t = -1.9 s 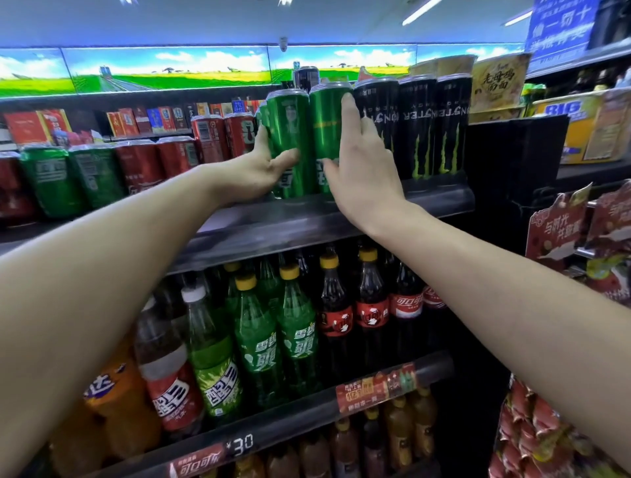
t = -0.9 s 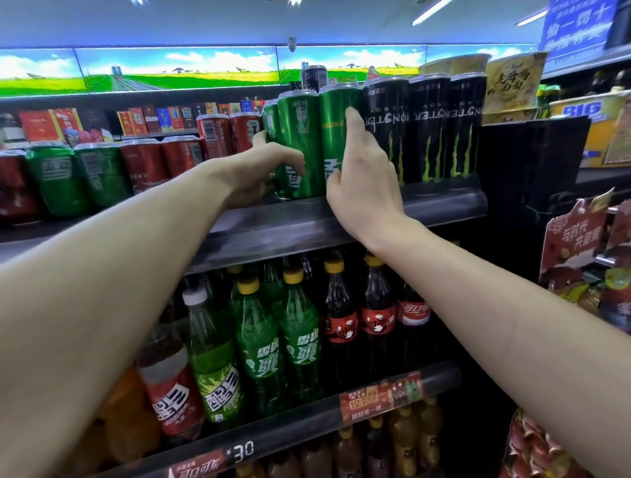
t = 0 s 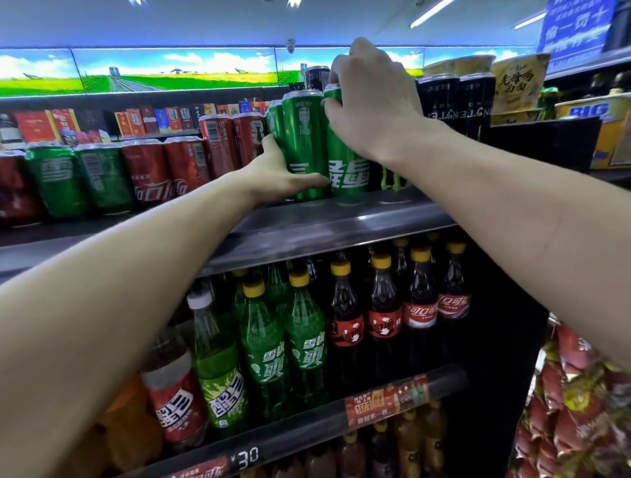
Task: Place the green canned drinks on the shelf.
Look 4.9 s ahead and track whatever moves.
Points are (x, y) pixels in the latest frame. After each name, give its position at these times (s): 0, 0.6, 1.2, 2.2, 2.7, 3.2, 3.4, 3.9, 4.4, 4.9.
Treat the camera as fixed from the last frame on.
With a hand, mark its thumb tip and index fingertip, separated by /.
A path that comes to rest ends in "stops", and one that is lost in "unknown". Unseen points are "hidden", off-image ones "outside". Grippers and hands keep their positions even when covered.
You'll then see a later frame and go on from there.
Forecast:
tall green Sprite can: (306, 145) (275, 149) (287, 146) (296, 146) (295, 146) hidden hidden hidden hidden hidden
tall green Sprite can: (346, 148) (344, 148) (340, 146) (335, 136) (334, 134) hidden hidden hidden hidden hidden
left hand: (325, 178)/(274, 145) (303, 184)/(287, 163) (327, 178)/(284, 155) (300, 169)/(284, 137) (294, 159)/(260, 133) (196, 434)/(194, 425) outside outside outside outside
right hand: (342, 92)/(343, 83) (334, 98)/(346, 75) (335, 108)/(345, 75) (346, 174)/(334, 151) (340, 156)/(333, 133) (239, 426)/(236, 410) outside outside outside outside

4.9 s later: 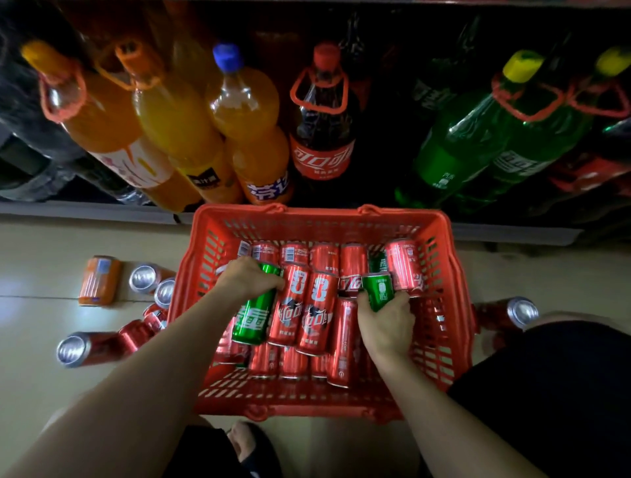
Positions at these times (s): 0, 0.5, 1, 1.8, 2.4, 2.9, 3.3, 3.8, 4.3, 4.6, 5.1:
tall green Sprite can: (256, 305) (256, 313) (253, 334) (268, 287) hidden hidden hidden hidden hidden hidden hidden
tall green Sprite can: (380, 306) (376, 310) (376, 321) (344, 294) hidden hidden hidden hidden hidden hidden hidden
left hand: (282, 287)/(263, 288) (277, 294)/(248, 256) (269, 315)/(254, 278) (289, 279)/(279, 245) unknown
right hand: (361, 291)/(388, 297) (362, 293)/(386, 302) (365, 298)/(380, 306) (332, 269)/(342, 278) unknown

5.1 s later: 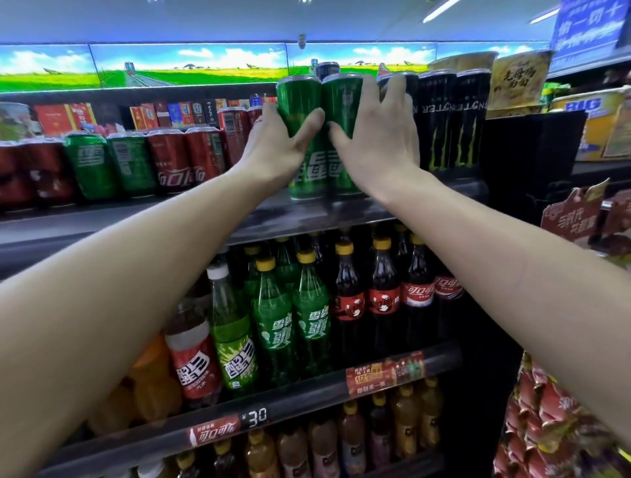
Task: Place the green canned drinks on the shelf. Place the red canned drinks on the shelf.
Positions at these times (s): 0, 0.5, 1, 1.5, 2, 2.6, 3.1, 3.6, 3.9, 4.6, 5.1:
tall green Sprite can: (304, 137) (316, 136) (316, 136) (273, 186) stops
tall green Sprite can: (344, 134) (358, 133) (360, 133) (298, 139) stops
left hand: (319, 109)/(287, 116) (321, 143)/(305, 137) (323, 142)/(292, 132) (215, 340)/(206, 323) outside outside outside outside outside outside outside
right hand: (334, 119)/(371, 74) (355, 133)/(376, 102) (360, 149)/(377, 124) (236, 322)/(245, 310) outside outside outside outside outside outside outside

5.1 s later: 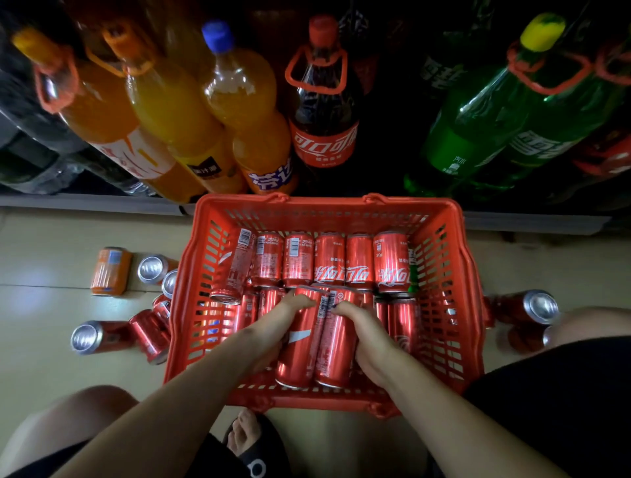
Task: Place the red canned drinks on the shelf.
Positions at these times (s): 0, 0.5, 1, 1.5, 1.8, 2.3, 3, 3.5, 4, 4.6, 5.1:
tall red Coca-Cola can: (302, 337) (310, 334) (305, 305) (304, 278) (295, 251) hidden hidden hidden hidden hidden hidden
tall red Coca-Cola can: hidden hidden hidden (294, 235) (288, 199) hidden hidden hidden hidden hidden hidden
tall red Coca-Cola can: (338, 339) (348, 335) (343, 315) (350, 286) (355, 272) hidden hidden hidden hidden hidden hidden
left hand: (317, 298)/(324, 303) (337, 299)/(334, 285) (338, 279)/(321, 260) (328, 249)/(317, 225) (341, 265)/(322, 210) unknown
right hand: (326, 308)/(325, 301) (337, 308)/(330, 299) (341, 289)/(324, 282) (345, 261)/(330, 255) (351, 248)/(331, 237) unknown

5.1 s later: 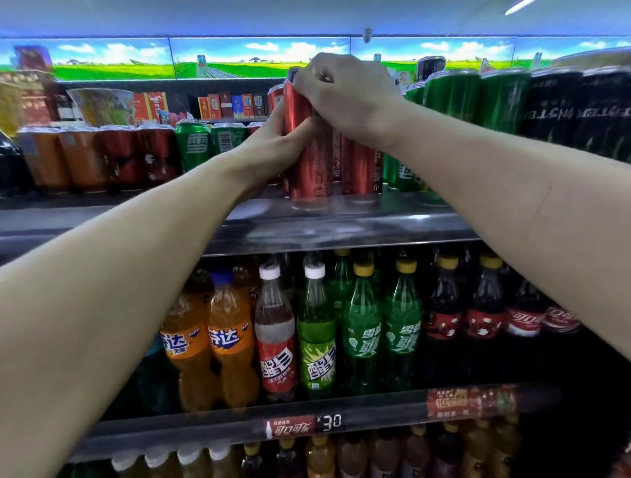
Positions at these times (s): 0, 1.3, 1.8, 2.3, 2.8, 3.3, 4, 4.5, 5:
tall red Coca-Cola can: (308, 138) (367, 132) (372, 131) (383, 125) (381, 126) (379, 128) (374, 128) (374, 130) hidden
tall red Coca-Cola can: (279, 123) (322, 138) (330, 137) (341, 137) (335, 139) (337, 139) (335, 138) (337, 143) hidden
left hand: (328, 117)/(318, 95) (360, 161)/(335, 139) (366, 154)/(326, 136) (380, 149)/(319, 139) (338, 159)/(323, 144) (340, 165)/(335, 167) (345, 176)/(328, 150) (325, 156)/(328, 154) (216, 374)/(219, 367)
right hand: (300, 69)/(313, 93) (370, 156)/(396, 105) (376, 164)/(392, 120) (366, 166)/(377, 135) (366, 169)/(377, 138) (364, 168)/(401, 113) (357, 174)/(398, 120) (362, 149)/(368, 122) (243, 354)/(241, 339)

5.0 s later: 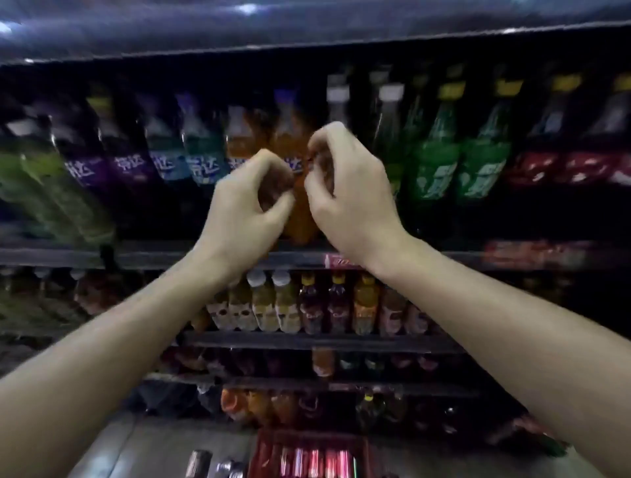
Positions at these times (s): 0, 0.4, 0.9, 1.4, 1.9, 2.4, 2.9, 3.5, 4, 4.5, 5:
left hand: (287, 192)/(290, 186) (277, 388)/(279, 379) outside outside outside outside outside outside outside outside outside
right hand: (315, 168)/(313, 154) (301, 373)/(304, 369) outside outside outside outside outside outside outside outside outside

